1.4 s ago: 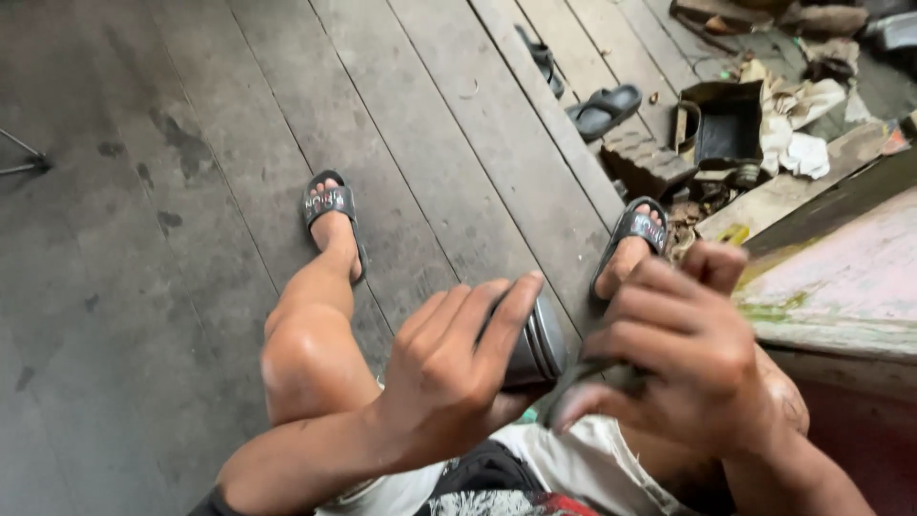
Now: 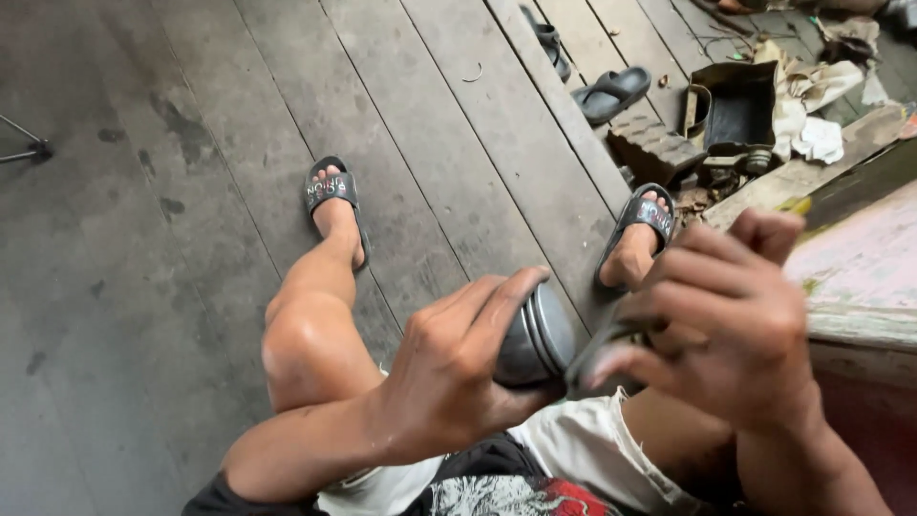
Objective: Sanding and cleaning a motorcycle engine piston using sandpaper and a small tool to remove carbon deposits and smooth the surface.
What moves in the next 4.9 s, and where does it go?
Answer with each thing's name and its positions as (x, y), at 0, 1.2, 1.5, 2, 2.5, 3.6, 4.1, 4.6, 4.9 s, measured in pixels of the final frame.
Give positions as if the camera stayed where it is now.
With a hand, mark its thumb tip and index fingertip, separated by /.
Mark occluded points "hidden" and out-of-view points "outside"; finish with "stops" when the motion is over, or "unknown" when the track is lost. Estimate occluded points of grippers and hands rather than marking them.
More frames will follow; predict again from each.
yellow tool wrapped in sandpaper: (671, 312) (651, 332) (663, 317) (665, 311) (648, 323) (642, 340) (663, 330) (686, 309) (684, 310)
right hand: (570, 372)/(624, 336) (548, 398)/(615, 372) (563, 387)/(624, 351) (568, 370)/(615, 338) (554, 395)/(608, 355) (529, 407)/(590, 360) (545, 391)/(607, 358) (587, 351)/(630, 334) (566, 368)/(624, 334)

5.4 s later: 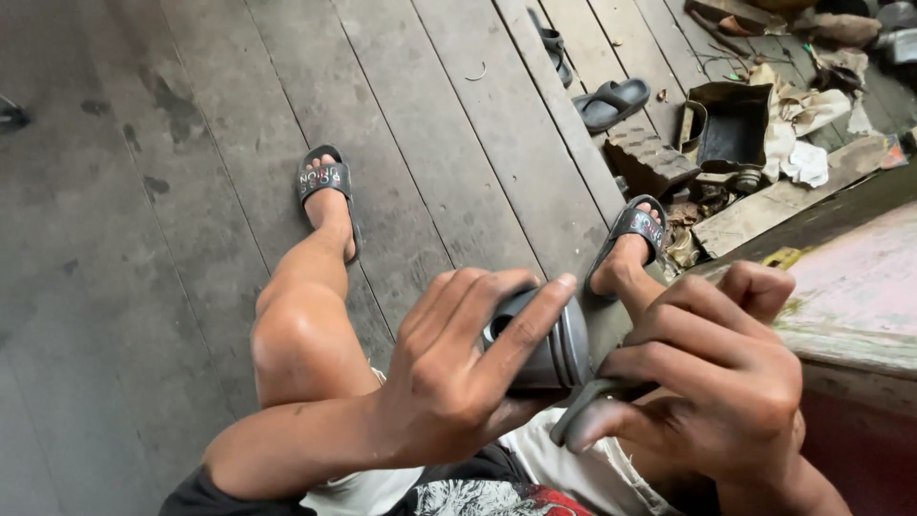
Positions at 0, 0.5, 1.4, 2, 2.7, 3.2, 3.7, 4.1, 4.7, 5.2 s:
gray metal engine piston: (536, 344) (541, 348) (525, 334) (522, 333) (517, 329) (518, 329) (519, 332) (520, 318) (519, 329) (521, 340)
yellow tool wrapped in sandpaper: (663, 355) (691, 331) (673, 315) (664, 355) (663, 358) (667, 366) (635, 397) (638, 385) (665, 381) (660, 387)
left hand: (566, 388)/(565, 279) (582, 383)/(569, 280) (513, 296)/(547, 274) (518, 290)/(532, 270) (524, 304)/(520, 262) (525, 304)/(520, 262) (538, 316)/(527, 266) (550, 324)/(516, 259) (536, 316)/(524, 260) (524, 307)/(533, 274)
right hand: (552, 417)/(608, 377) (584, 376)/(632, 356) (605, 361)/(615, 327) (590, 392)/(609, 361) (604, 369)/(610, 351) (610, 382)/(614, 362) (575, 398)/(589, 402) (568, 384)/(608, 405) (615, 390)/(618, 388) (612, 398)/(616, 395)

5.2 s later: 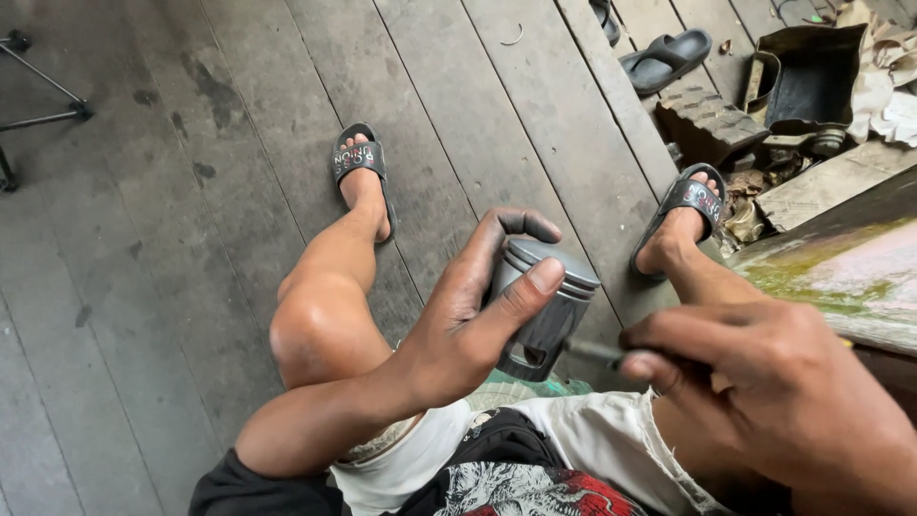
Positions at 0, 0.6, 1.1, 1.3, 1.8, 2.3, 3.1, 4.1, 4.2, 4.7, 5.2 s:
gray metal engine piston: (543, 310) (545, 321) (545, 318) (545, 315) (544, 317) (537, 317) (506, 292) (494, 291) (504, 294) (504, 290) (514, 297)
yellow tool wrapped in sandpaper: (702, 361) (706, 363) (707, 358) (707, 355) (708, 362) (687, 387) (666, 359) (659, 371) (658, 372) (664, 362) (662, 362)
left hand: (544, 275)/(557, 240) (550, 282)/(569, 258) (553, 279)/(570, 258) (548, 277)/(566, 256) (545, 277)/(564, 256) (545, 299)/(554, 254) (527, 330)/(486, 246) (527, 335)/(474, 260) (542, 340)/(483, 261) (530, 329)/(479, 251) (539, 327)/(496, 246)
right hand: (647, 372)/(652, 369) (658, 362)/(654, 353) (656, 360)/(656, 357) (656, 360)/(660, 352) (651, 368)/(661, 367) (627, 378)/(641, 367) (616, 361)/(620, 336) (606, 373)/(609, 353) (604, 373)/(609, 353) (606, 360)/(609, 341) (613, 348)/(612, 328)

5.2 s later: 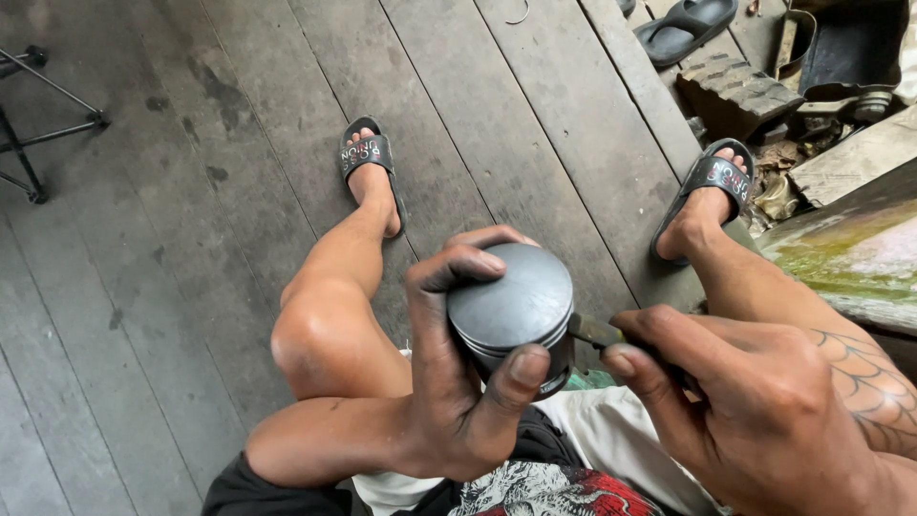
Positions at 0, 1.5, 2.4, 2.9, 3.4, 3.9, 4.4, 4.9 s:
gray metal engine piston: (513, 315) (507, 306) (524, 311) (585, 324) (657, 413) (632, 362) (546, 319) (548, 322)
yellow tool wrapped in sandpaper: (681, 373) (679, 369) (683, 367) (748, 349) (866, 442) (865, 355) (713, 200) (682, 214)
left hand: (540, 348)/(493, 261) (522, 322)/(491, 239) (535, 312)/(514, 238) (606, 323)/(601, 266) (712, 469)/(689, 401) (683, 400)/(675, 342) (594, 386)/(599, 275) (598, 386)/(598, 263)
right hand: (627, 357)/(626, 335) (629, 353)/(632, 340) (635, 345)/(645, 344) (647, 379)/(681, 378) (717, 479)/(769, 478) (690, 410)/(711, 353) (534, 284)/(654, 283) (500, 308)/(630, 296)

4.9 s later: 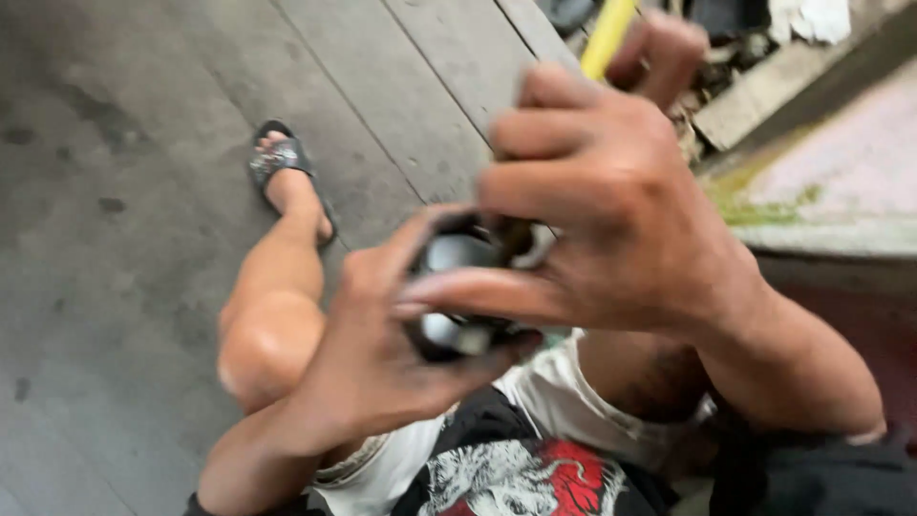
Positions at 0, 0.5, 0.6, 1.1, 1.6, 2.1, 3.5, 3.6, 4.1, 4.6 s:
gray metal engine piston: (461, 294) (526, 286) (533, 285) (550, 287) (555, 284) (539, 278) (485, 253) (487, 260) (496, 247) (498, 248)
yellow tool wrapped in sandpaper: (555, 155) (658, 187) (673, 187) (699, 196) (693, 193) (687, 194) (649, 96) (612, 164) (637, 141) (645, 142)
left hand: (523, 344)/(494, 223) (570, 341)/(578, 251) (570, 338)/(581, 218) (575, 343)/(600, 220) (578, 340)/(601, 242) (564, 322)/(585, 191) (530, 292)/(486, 173) (514, 289)/(482, 176) (535, 269)/(476, 156) (534, 278)/(484, 168)
right hand: (405, 290)/(527, 247) (496, 220)/(621, 223) (497, 227)/(628, 228) (547, 219)/(644, 227) (552, 223)/(635, 220) (550, 213)/(640, 221) (531, 121)/(579, 173) (502, 199)/(559, 240) (519, 162)/(593, 223) (536, 169)/(579, 212)

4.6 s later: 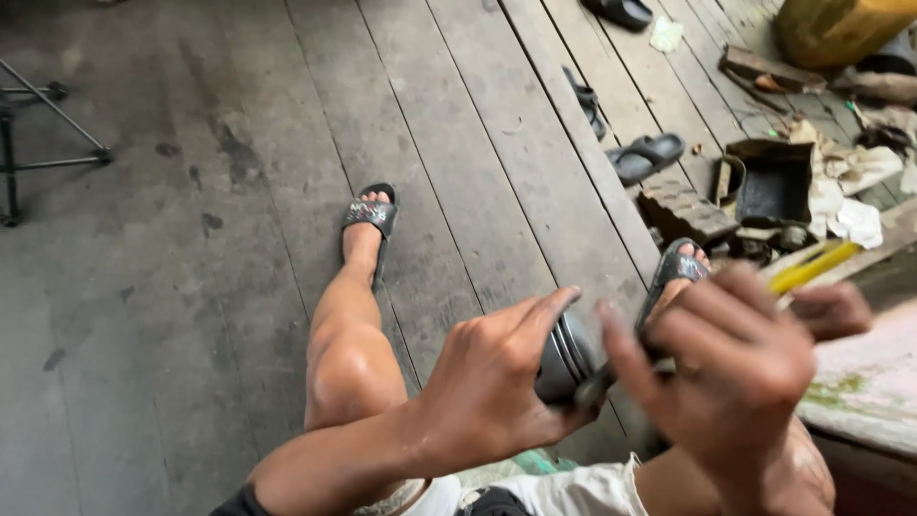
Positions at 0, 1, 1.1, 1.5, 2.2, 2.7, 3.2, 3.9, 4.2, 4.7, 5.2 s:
gray metal engine piston: (566, 360) (569, 361) (566, 373) (568, 361) (553, 350) (555, 387) (557, 413) (562, 434) (561, 432) (571, 433) (604, 428)
yellow tool wrapped in sandpaper: (716, 317) (731, 311) (683, 347) (725, 318) (704, 337) (702, 345) (712, 319) (705, 343) (716, 347) (720, 369) (757, 393)
left hand: (589, 396)/(573, 291) (592, 404)/(576, 300) (581, 400)/(575, 304) (590, 405)/(575, 297) (603, 403)/(586, 309) (573, 352)/(608, 339) (575, 328)/(610, 397) (585, 351)/(604, 416) (587, 357)/(599, 413) (595, 365)/(609, 408) (657, 450)/(639, 396)
right hand: (616, 306)/(646, 353) (638, 289)/(665, 340) (591, 335)/(627, 385) (631, 295)/(667, 352) (646, 336)/(665, 352) (645, 362)/(674, 369) (633, 296)/(668, 372) (633, 333)/(667, 393) (637, 342)/(665, 404) (644, 353)/(674, 403) (664, 371)/(685, 406)

